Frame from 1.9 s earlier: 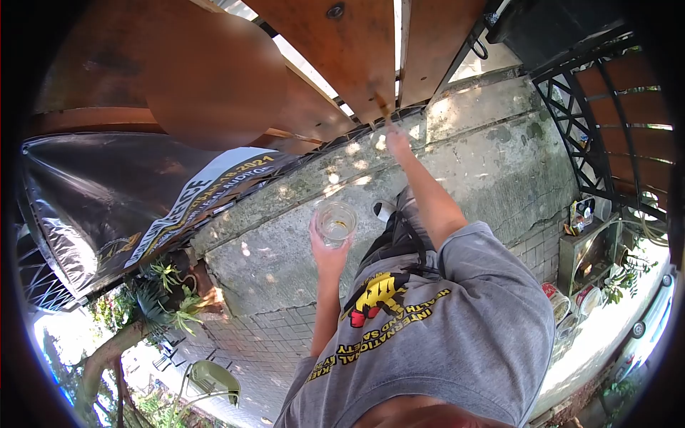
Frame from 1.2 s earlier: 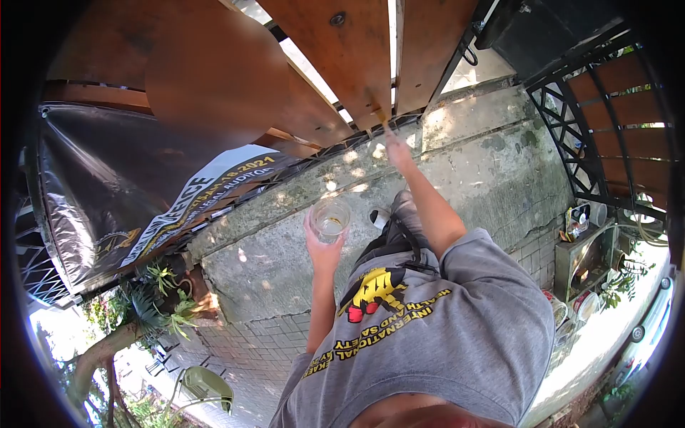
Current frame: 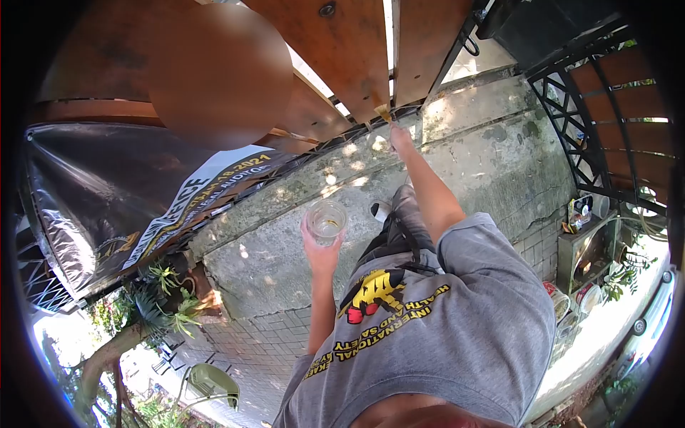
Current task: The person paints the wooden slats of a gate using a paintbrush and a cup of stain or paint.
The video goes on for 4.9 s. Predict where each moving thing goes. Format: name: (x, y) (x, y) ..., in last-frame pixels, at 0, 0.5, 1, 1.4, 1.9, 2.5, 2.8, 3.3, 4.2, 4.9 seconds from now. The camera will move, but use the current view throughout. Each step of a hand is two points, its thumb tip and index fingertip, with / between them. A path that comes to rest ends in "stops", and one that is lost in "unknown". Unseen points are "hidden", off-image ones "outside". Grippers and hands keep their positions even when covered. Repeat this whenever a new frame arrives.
paintbrush with red-tipped handle: (390, 121) (384, 111) (384, 116) (390, 106) (380, 113) (368, 122) (364, 122) (362, 124) (381, 139) (100, 48)
clear plastic cup: (325, 221) (326, 215) (322, 219) (321, 220) (320, 226) (317, 227) (316, 230) (320, 235) (309, 219) (297, 216)
left hand: (345, 231)/(310, 212) (345, 223)/(308, 204) (342, 229)/(306, 211) (340, 228)/(303, 213) (340, 235)/(304, 221) (336, 233)/(301, 220) (335, 237)/(298, 224) (339, 241)/(303, 227) (329, 225)/(289, 207) (319, 223)/(276, 208)
right hand: (391, 121)/(388, 135) (388, 115)/(387, 133) (383, 114)/(379, 127) (395, 113)/(398, 131) (381, 112)/(380, 120) (369, 128)/(371, 140) (366, 122)/(365, 130) (364, 124)/(364, 132) (390, 138)/(397, 131) (117, 58)/(106, 53)

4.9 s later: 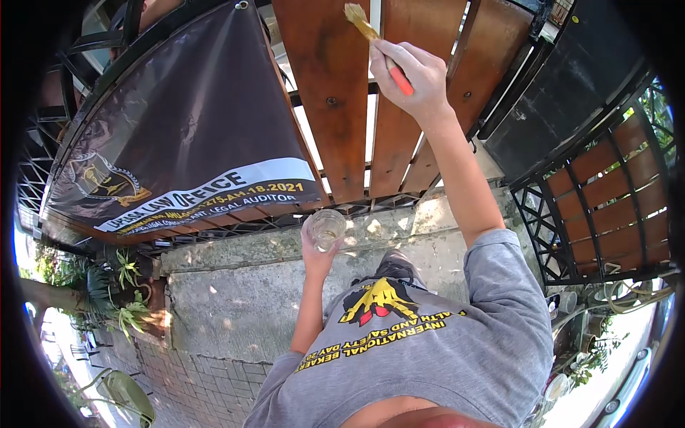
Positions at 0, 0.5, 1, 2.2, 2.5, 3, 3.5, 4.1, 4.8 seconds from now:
paintbrush with red-tipped handle: (375, 41) (350, 97) (366, 70) (372, 24) (330, 30) (295, 33) (354, 15) outside outside
clear plastic cup: (325, 229) (317, 220) (318, 218) (333, 178) (307, 188) (309, 183) (328, 180) (332, 180) (322, 169)
left hand: (341, 241)/(311, 217) (333, 230)/(306, 209) (335, 227)/(306, 205) (337, 195)/(325, 160) (306, 206)/(305, 169) (308, 203)/(309, 166) (329, 198)/(326, 162) (334, 200)/(331, 162) (326, 186)/(319, 149)
right hand: (374, 51)/(378, 46) (345, 99)/(361, 103) (364, 77)/(381, 89) (387, 33)/(369, 37) (351, 26)/(336, 34) (298, 34)/(300, 45) (377, 15)/(361, 24) (265, 13)/outside outside

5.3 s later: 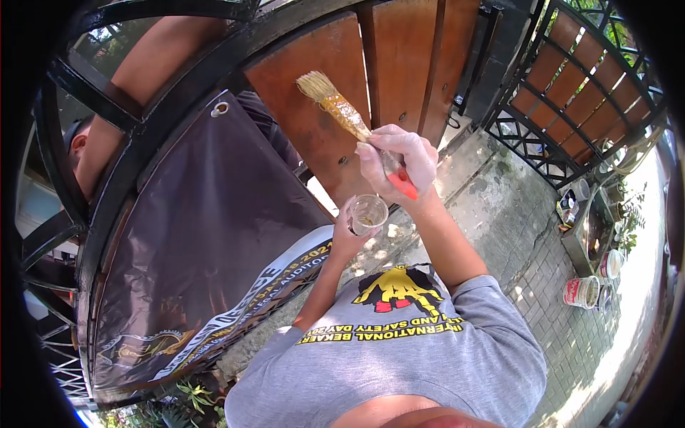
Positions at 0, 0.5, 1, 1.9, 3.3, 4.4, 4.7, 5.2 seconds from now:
paintbrush with red-tipped handle: (359, 128) (346, 125) (207, 83) (364, 109) (344, 102) (215, 132) (363, 126) (358, 134)
clear plastic cup: (367, 214) (365, 212) (366, 215) (383, 220) (378, 222) (354, 244) (351, 238) (351, 238)
left hand: (380, 229)/(355, 197) (376, 228)/(352, 198) (377, 232)/(351, 200) (393, 236)/(370, 205) (392, 234)/(366, 203) (360, 263)/(342, 227) (360, 255)/(339, 222) (360, 254)/(344, 221)
right hand: (359, 141)/(377, 139) (350, 140)/(367, 139) (210, 123)/(229, 111) (353, 127)/(373, 124) (332, 127)/(351, 118) (230, 174)/(221, 158) (395, 152)/(383, 128) (381, 155)/(358, 149)

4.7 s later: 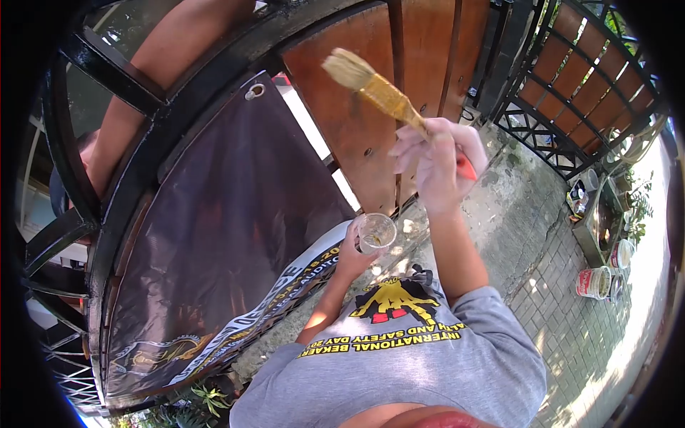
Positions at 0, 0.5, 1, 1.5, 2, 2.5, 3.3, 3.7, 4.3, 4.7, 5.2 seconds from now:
paintbrush with red-tipped handle: (407, 112) (392, 123) (396, 116) (432, 87) (427, 87) (429, 78) (405, 74) (404, 68) (418, 72) (422, 131) (408, 148)
right hand: (440, 137)/(425, 115) (417, 144)/(391, 138) (413, 137)/(397, 153) (450, 111)/(429, 135) (459, 109)/(446, 147) (452, 100)/(444, 132) (430, 94)/(418, 128) (419, 99)/(409, 134) (439, 94)/(427, 122) (442, 145)/(433, 172) (428, 153)/(430, 179)

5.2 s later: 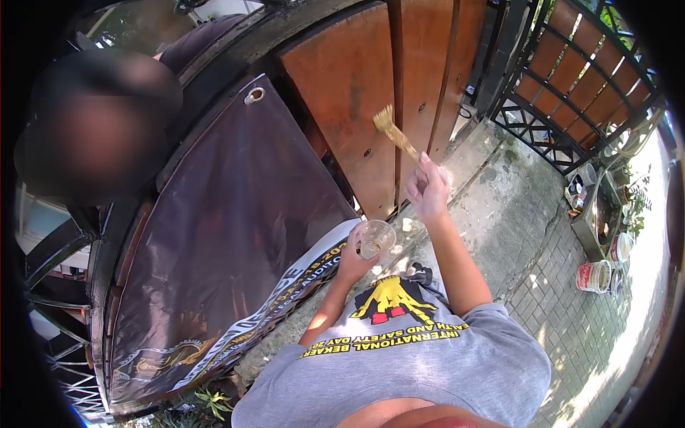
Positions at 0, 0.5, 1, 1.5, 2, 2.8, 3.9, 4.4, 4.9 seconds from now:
paintbrush with red-tipped handle: (408, 148) (384, 107) (437, 117) (403, 178) (383, 175) (378, 196) (350, 185) (376, 188) (378, 177)
clear plastic cup: (376, 240) (372, 235) (371, 238) (358, 241) (373, 240) (350, 238) (360, 229) (366, 231) (371, 245)
left hand: (386, 255)/(364, 223) (380, 253)/(360, 218) (379, 255)/(359, 222) (371, 255)/(346, 226) (384, 252)/(360, 222) (362, 251)/(338, 223) (370, 246)/(354, 210) (373, 249)/(354, 214) (382, 260)/(360, 229)
right hand: (428, 153)/(430, 179) (418, 124)/(419, 159) (475, 141)/(465, 175) (427, 181)/(428, 207) (390, 191)/(405, 207) (386, 212)/(398, 226) (359, 204)/(381, 219) (376, 205)/(393, 220) (383, 187)/(391, 207)

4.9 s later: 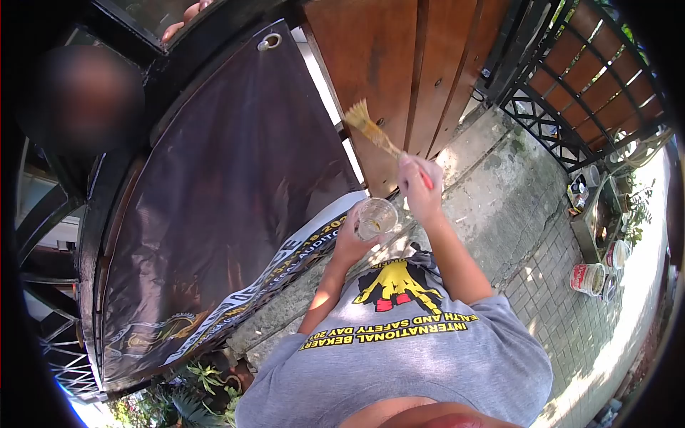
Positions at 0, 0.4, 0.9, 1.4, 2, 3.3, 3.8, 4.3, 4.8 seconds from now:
paintbrush with red-tipped handle: (391, 148) (404, 134) (421, 218) (398, 238) (413, 234) (466, 80) (431, 150) (419, 130) (407, 135)
clear plastic cup: (376, 219) (366, 220) (362, 214) (385, 225) (368, 214) (367, 196) (351, 205) (363, 207) (359, 207)
left hand: (385, 236)/(364, 202) (379, 235)/(356, 204) (376, 230)/(345, 197) (385, 232)/(371, 207) (374, 226)/(343, 197) (385, 213)/(351, 176) (370, 219)/(335, 186) (382, 225)/(349, 190) (378, 225)/(343, 190)
right hand: (396, 159)/(402, 180) (409, 154)/(417, 177) (437, 219)/(447, 237) (401, 244)/(418, 253) (429, 237)/(436, 250) (493, 97)/(474, 132) (442, 150)/(436, 175) (439, 132)/(429, 160) (419, 144)/(411, 172)

